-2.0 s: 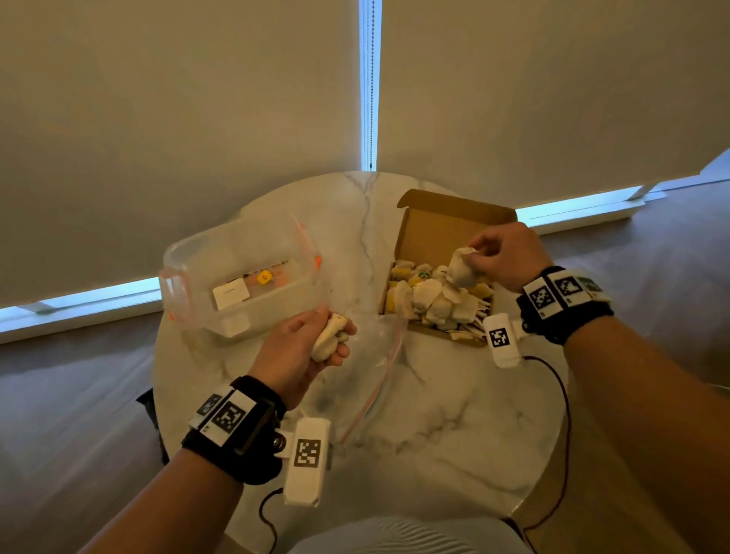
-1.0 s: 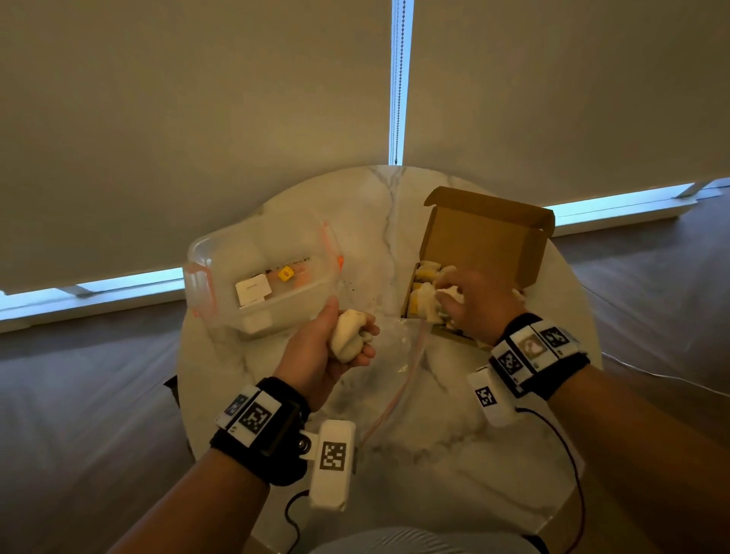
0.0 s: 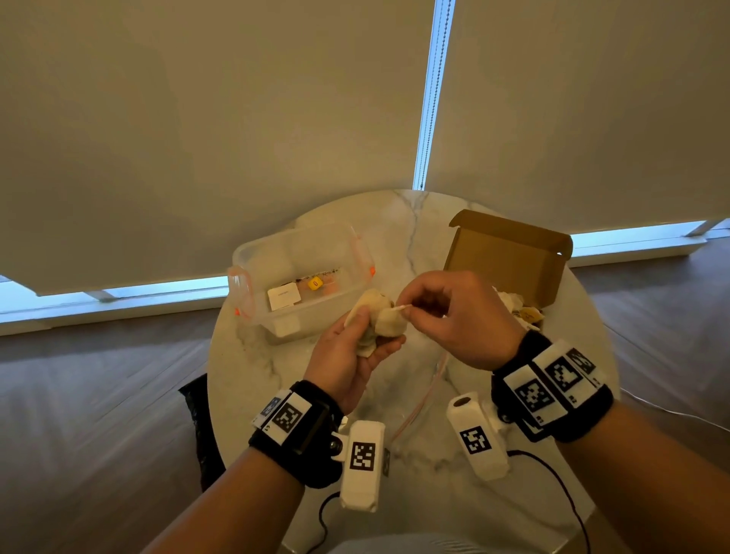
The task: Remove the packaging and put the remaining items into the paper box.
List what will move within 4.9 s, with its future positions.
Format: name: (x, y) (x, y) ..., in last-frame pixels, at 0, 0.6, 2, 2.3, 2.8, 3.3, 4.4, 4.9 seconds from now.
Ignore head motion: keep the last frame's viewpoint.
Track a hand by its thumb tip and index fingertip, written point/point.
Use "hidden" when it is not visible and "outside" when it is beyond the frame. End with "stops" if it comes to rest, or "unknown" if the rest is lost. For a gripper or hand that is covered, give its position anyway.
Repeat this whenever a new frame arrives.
small bunch of white tea bags: (379, 319) (386, 319) (377, 325) (381, 322) (379, 324) (383, 306) (462, 307) (467, 305)
left hand: (363, 309)/(387, 308) (357, 301)/(394, 307) (374, 323)/(390, 302) (376, 325)/(394, 312) (376, 330)/(376, 315) (384, 305)/(386, 305) (371, 340)/(378, 336) (312, 365)/(298, 349)
right hand: (401, 310)/(396, 307) (396, 296)/(395, 292) (380, 320)/(377, 307) (392, 314)/(389, 309) (392, 320)/(391, 315) (406, 324)/(402, 319) (474, 299)/(471, 296) (440, 336)/(469, 362)

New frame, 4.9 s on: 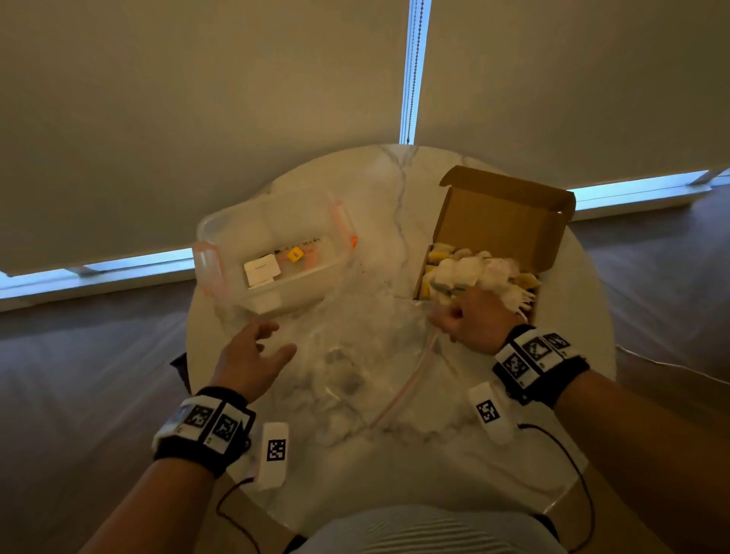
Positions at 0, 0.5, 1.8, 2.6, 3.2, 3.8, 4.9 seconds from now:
clear plastic zip bag: (367, 356) (369, 358) (376, 349) (382, 330) (379, 335) (381, 410) (381, 410)
white tea bags with strings: hidden hidden hidden hidden (401, 360) (387, 336) (360, 310)
left hand: (292, 346)/(277, 328) (311, 354)/(292, 314) (394, 391)/(373, 366) (362, 360)/(362, 365) (358, 353)/(355, 358) (389, 339)/(392, 298) (357, 299)/(362, 296)
right hand: (428, 311)/(460, 336) (435, 332)/(437, 331) (407, 327)/(403, 329) (379, 379)/(367, 366) (413, 366)/(398, 352) (384, 338)/(371, 324) (387, 314)/(390, 310)

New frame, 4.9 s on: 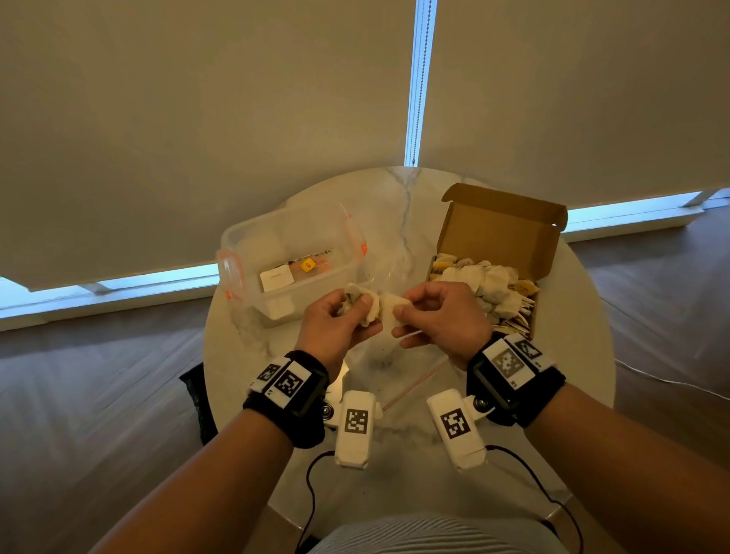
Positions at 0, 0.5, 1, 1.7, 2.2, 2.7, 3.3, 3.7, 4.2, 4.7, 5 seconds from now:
white tea bags with strings: (371, 306) (366, 314) (375, 304) (368, 314) (376, 310) (373, 310) (359, 302) (376, 312) (373, 301) (453, 279) (496, 281)
white tea bag: hidden hidden hidden (397, 277) hidden hidden (396, 320) hidden hidden hidden hidden
left hand: (368, 297)/(373, 295) (362, 289)/(376, 292) (365, 290)/(384, 294) (360, 308)/(382, 306) (370, 304)/(392, 309) (362, 342)/(387, 310) (355, 295)/(359, 292) (368, 293)/(379, 291) (395, 318)/(398, 307) (410, 329)/(404, 308) (392, 326)/(396, 319)
right hand: (396, 309)/(399, 306) (380, 313)/(374, 306) (386, 285)/(387, 282) (402, 260)/(398, 261) (389, 285)/(383, 279) (384, 286)/(381, 281) (402, 300)/(395, 300) (379, 293)/(374, 291) (376, 293)/(367, 276) (458, 276)/(461, 268) (499, 287)/(499, 282)

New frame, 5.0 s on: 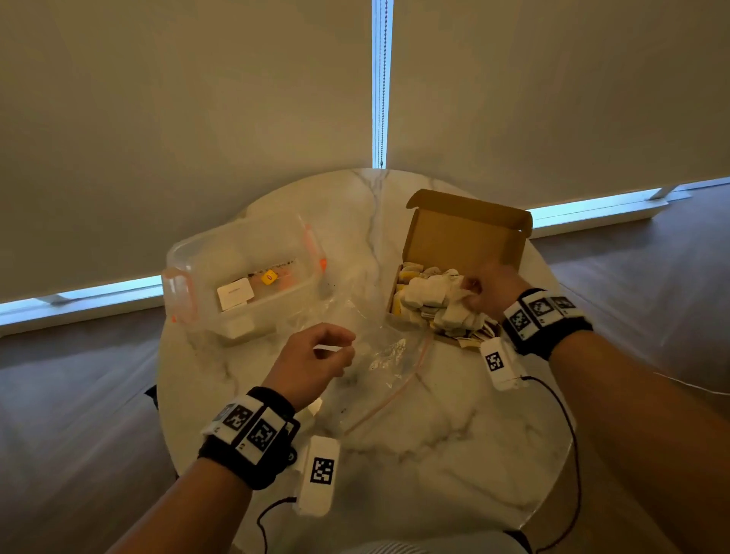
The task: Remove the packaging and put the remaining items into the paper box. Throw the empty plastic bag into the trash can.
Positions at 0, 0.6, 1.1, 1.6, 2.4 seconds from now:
clear plastic zip bag: (376, 366) (376, 366) (351, 393) (324, 365) (302, 355)
left hand: (350, 349)/(354, 341) (333, 341)/(340, 334) (333, 397)/(332, 325) (335, 367)/(323, 349) (312, 372)/(318, 342)
right hand: (464, 299)/(464, 293) (466, 288)/(466, 298) (370, 409)/(350, 346) (335, 382)/(328, 366) (309, 371)/(314, 362)

